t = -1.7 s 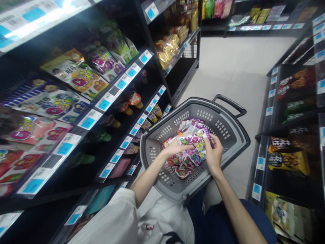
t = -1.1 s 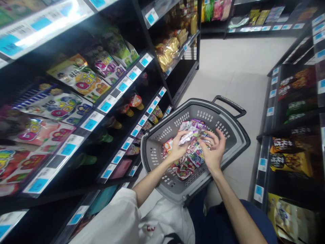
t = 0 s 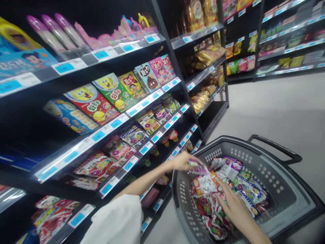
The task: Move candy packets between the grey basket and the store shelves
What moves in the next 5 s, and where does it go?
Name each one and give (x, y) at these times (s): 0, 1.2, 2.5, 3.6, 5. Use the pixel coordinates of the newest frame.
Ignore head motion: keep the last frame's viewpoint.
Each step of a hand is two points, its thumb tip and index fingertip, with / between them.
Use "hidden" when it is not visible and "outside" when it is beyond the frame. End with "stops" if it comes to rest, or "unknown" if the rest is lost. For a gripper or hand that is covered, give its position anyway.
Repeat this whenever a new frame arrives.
purple and white candy packet: (198, 166) (164, 113) stops
purple and white candy packet: hidden hidden (228, 168) (224, 168) (209, 188)
left hand: (197, 168)/(203, 163) (166, 111)/(163, 104) (207, 177)/(214, 177) (224, 168)/(224, 164) (207, 189)/(202, 188)

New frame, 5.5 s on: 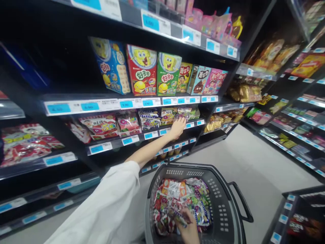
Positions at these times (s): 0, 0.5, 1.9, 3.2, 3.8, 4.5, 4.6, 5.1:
purple and white candy packet: (179, 212) (195, 193) (185, 113) (185, 113) (185, 114) stops
left hand: (183, 127)/(188, 119) (183, 124)/(185, 121) (184, 124)/(185, 122) (184, 127)/(186, 127) (183, 129)/(187, 127) (194, 184)/(196, 183) (197, 192)/(199, 189) (201, 192)/(204, 183)
right hand: (177, 218)/(180, 217) (193, 196)/(195, 192) (185, 118)/(186, 115) (186, 123)/(182, 122) (187, 123)/(182, 121) (200, 226)/(198, 225) (201, 228)/(199, 226) (200, 231)/(199, 231)

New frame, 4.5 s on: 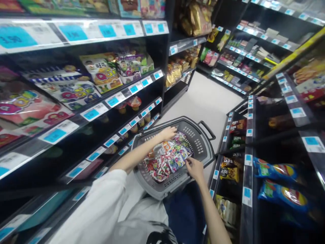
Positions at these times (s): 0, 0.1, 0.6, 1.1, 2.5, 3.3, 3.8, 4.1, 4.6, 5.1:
purple and white candy packet: hidden hidden hidden (182, 139) (177, 164) (171, 92) (131, 60) (130, 64) (132, 65) (129, 66)
left hand: (173, 137)/(175, 136) (177, 141)/(179, 138) (181, 140)/(181, 133) (182, 141)/(177, 137) unknown
right hand: (186, 160)/(184, 160) (187, 161)/(185, 161) (187, 163)/(186, 163) (188, 161)/(187, 162) (187, 160)/(190, 165) (167, 96)/(168, 95) (138, 61)/(134, 63) (143, 62)/(132, 64) (134, 66)/(129, 62) (128, 66)/(126, 63)

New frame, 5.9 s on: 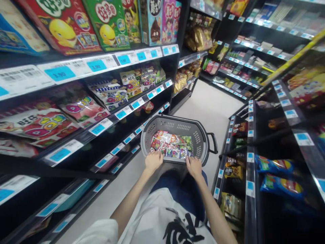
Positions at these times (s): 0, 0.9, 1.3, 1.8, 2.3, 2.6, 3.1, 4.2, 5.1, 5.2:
grey shopping basket: (175, 140) (184, 140) (176, 145) (172, 148) (169, 150) (164, 155) (153, 162) stops
red and white candy packet: hidden hidden hidden (161, 147) (167, 144) (157, 145) (139, 166) (144, 163) (42, 117) (41, 117)
left hand: (161, 153)/(160, 155) (161, 155)/(160, 153) (156, 163)/(155, 162) (159, 173)/(156, 172) (159, 178)/(157, 175) (161, 189)/(156, 182) (144, 171)/(139, 155) (74, 132)/(67, 124) (77, 133)/(69, 124) (76, 134)/(69, 126)
right hand: (187, 158)/(188, 161) (186, 157)/(186, 159) (180, 162)/(183, 163) unknown

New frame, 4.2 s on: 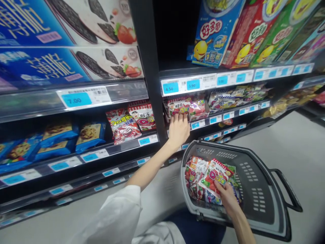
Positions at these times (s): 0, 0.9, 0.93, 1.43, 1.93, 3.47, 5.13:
grey shopping basket: (233, 188) (233, 188) (233, 188) (233, 188) (233, 188) (224, 186) (233, 196)
red and white candy packet: (215, 178) (188, 107) (186, 107) (182, 108) (181, 107) (174, 111) (174, 111)
orange and white candy packet: (202, 167) (202, 167) (202, 167) (202, 167) (202, 167) (202, 167) (243, 232)
left hand: (189, 123)/(186, 116) (188, 124)/(185, 117) (188, 125)/(185, 117) (187, 124)/(184, 119) (187, 123)/(183, 120) (205, 165)/(206, 160) outside
right hand: (214, 181)/(214, 180) (182, 112)/(186, 107) (180, 112)/(182, 107) (182, 110)/(178, 108) (179, 112)/(180, 107) unknown

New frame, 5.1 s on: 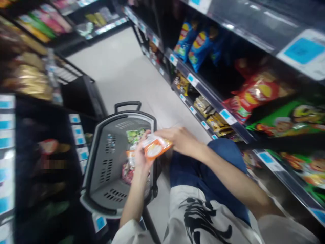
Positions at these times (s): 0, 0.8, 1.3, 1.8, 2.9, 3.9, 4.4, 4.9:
orange and white candy packet: (155, 146) (181, 136) (213, 154) (247, 174) (251, 160) (246, 154) stops
left hand: (143, 137)/(155, 134) (165, 151)/(168, 154) unknown

